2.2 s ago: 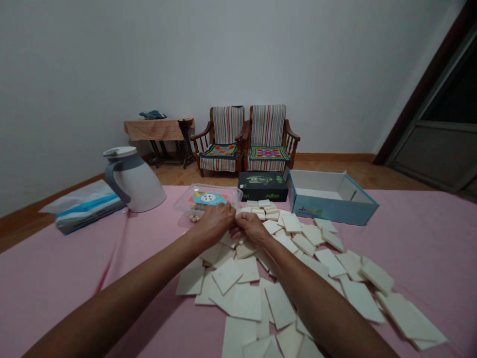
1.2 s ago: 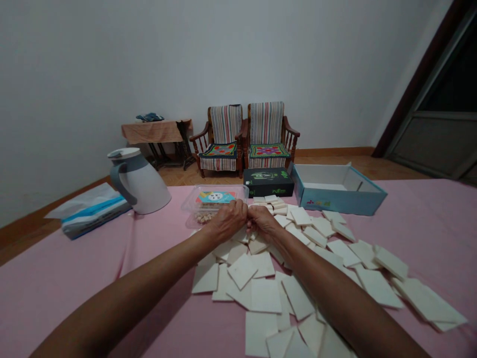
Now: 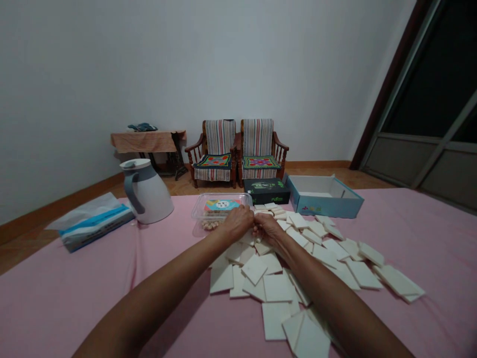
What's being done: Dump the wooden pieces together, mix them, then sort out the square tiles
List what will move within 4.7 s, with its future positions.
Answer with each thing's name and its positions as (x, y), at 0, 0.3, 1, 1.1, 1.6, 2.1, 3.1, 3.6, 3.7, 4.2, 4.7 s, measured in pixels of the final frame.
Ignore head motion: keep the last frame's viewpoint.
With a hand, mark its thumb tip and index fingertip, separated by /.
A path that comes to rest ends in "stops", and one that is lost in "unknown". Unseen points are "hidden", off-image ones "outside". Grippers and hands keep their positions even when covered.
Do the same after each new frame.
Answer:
left hand: (250, 219)/(249, 219) (246, 219)/(246, 221) (244, 221)/(245, 220) (241, 222)/(241, 221) (232, 221)/(232, 222) (235, 220)/(235, 220) (233, 221)/(234, 221) stops

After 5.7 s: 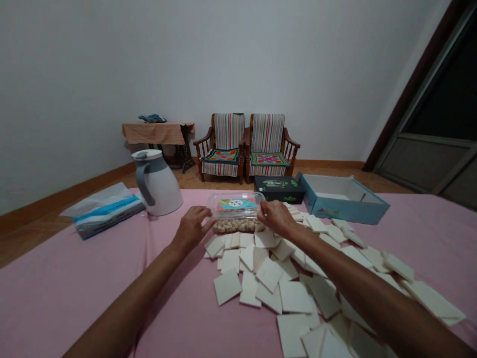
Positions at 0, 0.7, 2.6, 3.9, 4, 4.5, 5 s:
left hand: (216, 219)/(211, 218) (242, 218)/(226, 217) (215, 212)/(213, 214) (248, 220)/(249, 217) (252, 221)/(255, 218) (257, 219)/(257, 219) (258, 213)/(258, 214)
right hand: (263, 214)/(262, 213) (263, 218)/(262, 216) (264, 210)/(266, 211) (264, 211)/(265, 218) (265, 211)/(265, 219) (268, 214)/(266, 221) (265, 218)/(265, 225)

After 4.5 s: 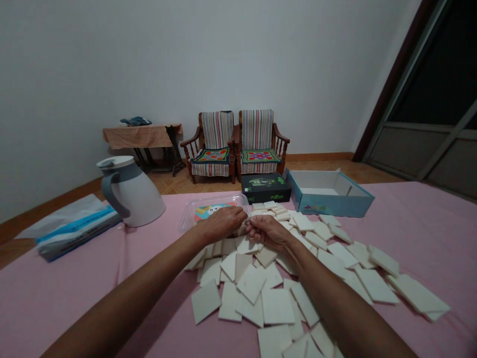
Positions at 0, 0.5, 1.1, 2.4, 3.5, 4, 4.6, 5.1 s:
clear plastic lid with colorful label: (213, 209) (213, 209) (209, 169) (84, 261) (91, 261) stops
clear plastic container: (215, 226) (215, 224) (215, 222) (215, 225) (256, 203) (270, 217) (275, 220) (284, 216)
bunch of round wooden pieces: hidden hidden (217, 226) (215, 229) (254, 208) (269, 216) (273, 219) (280, 216)
left hand: (240, 224)/(240, 224) (241, 218)/(241, 219) (211, 169)/(212, 171) (66, 244)/(44, 236) (230, 207)/(228, 193) (249, 228)/(239, 202) (250, 234)/(242, 206) (286, 290)/(291, 271)
right hand: (249, 219)/(249, 226) (246, 223)/(248, 230) (245, 225)/(246, 232) (244, 227)/(246, 232) (288, 203)/(286, 213) (301, 219)/(298, 216) (305, 220)/(300, 220) (312, 215)/(307, 224)

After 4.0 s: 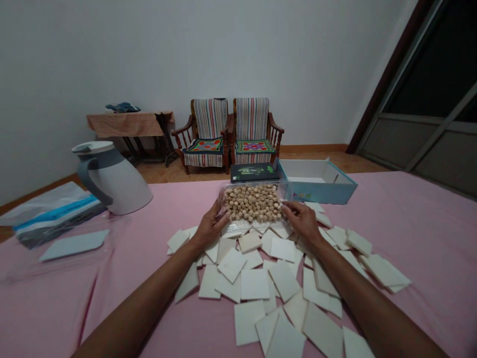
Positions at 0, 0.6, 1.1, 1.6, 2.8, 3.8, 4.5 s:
clear plastic container: (253, 204) (258, 207) (269, 204) (270, 202) (254, 201) stops
bunch of round wooden pieces: (253, 203) (256, 206) (265, 204) (267, 202) (256, 225) (257, 239) (257, 239)
left hand: (231, 214)/(223, 189) (233, 220)/(226, 193) (261, 270)/(267, 253) (237, 251)/(240, 238) (225, 225)/(225, 225) (223, 224)/(224, 212) (220, 225)/(218, 202)
right hand: (284, 206)/(282, 204) (288, 207)/(284, 207) (295, 203)/(291, 211) (297, 201)/(292, 208) (286, 208)/(281, 205) (288, 207)/(284, 196) (289, 205)/(282, 197)

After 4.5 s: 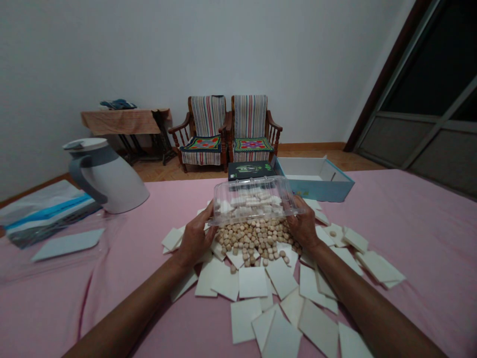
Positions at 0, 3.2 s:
clear plastic container: (254, 200) (16, 239)
left hand: (216, 223)/(215, 201) outside
right hand: (286, 203)/(280, 195) (268, 206)/(265, 197)

